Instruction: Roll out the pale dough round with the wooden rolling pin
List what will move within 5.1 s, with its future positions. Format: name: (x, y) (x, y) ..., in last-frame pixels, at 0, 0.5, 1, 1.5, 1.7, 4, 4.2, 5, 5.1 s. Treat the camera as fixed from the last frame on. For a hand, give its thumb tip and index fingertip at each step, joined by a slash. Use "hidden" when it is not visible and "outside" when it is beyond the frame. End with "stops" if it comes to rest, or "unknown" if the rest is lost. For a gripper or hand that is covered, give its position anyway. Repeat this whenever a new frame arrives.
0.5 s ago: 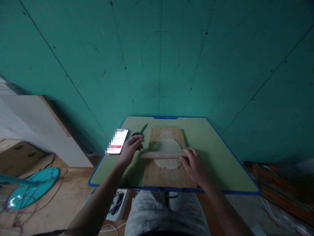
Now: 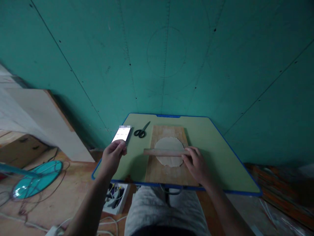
left hand: (126, 142)/(124, 147) (101, 158)/(100, 162) (100, 189)/(103, 192) (117, 203)/(118, 203) (118, 206)/(118, 207) unknown
right hand: (184, 155)/(183, 150) (184, 154)/(183, 150) (184, 155)/(185, 151) (184, 155)/(185, 151) (184, 155)/(185, 151) (185, 155)/(184, 151) (185, 155)/(184, 151) (199, 153)/(197, 153) (200, 153)/(198, 153)

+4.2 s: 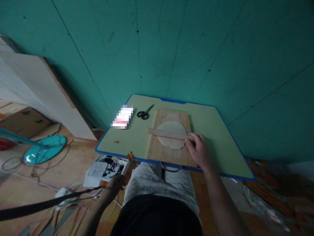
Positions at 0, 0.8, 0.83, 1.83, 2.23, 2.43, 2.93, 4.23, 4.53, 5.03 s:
left hand: (130, 178)/(125, 182) (146, 135)/(142, 137) (145, 134)/(142, 136) (146, 131)/(145, 128) (146, 132)/(145, 129) (146, 133)/(146, 130) stops
right hand: (187, 139)/(186, 135) (202, 138)/(200, 138) (203, 139)/(201, 138) (213, 139)/(215, 138) (261, 162)/(266, 161) (253, 169)/(248, 166) unknown

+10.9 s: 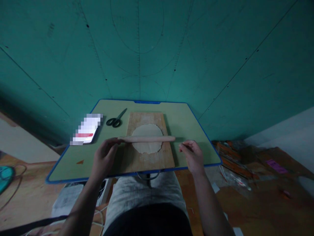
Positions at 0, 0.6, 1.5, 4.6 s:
right hand: (180, 144)/(183, 144) (179, 144)/(180, 143) (181, 143)/(180, 143) (190, 183)/(192, 181)

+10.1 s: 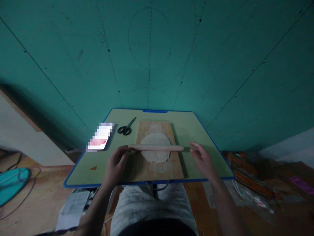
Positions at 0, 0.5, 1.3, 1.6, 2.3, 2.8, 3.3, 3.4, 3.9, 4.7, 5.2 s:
wooden rolling pin: (156, 148) (155, 148) (156, 149) (156, 150) (157, 151) (156, 150) (156, 148) (156, 148) (156, 143) (156, 138) (156, 136)
left hand: (128, 153)/(129, 151) (129, 152)/(129, 147) (129, 152)/(130, 146) (129, 152)/(131, 146) (129, 153)/(131, 152) (131, 152)/(132, 150) (131, 148)/(132, 148) (131, 146)/(132, 147) (134, 140)/(132, 144) (136, 133)/(133, 139) (137, 128)/(133, 134)
right hand: (191, 149)/(189, 144) (181, 148)/(177, 146) (181, 147)/(176, 146) (181, 147)/(177, 146) (181, 146)/(179, 146) (181, 146)/(178, 145) (179, 144)/(175, 145) (178, 142)/(175, 145) (177, 141)/(175, 141) (174, 131)/(173, 133) (172, 127)/(172, 130)

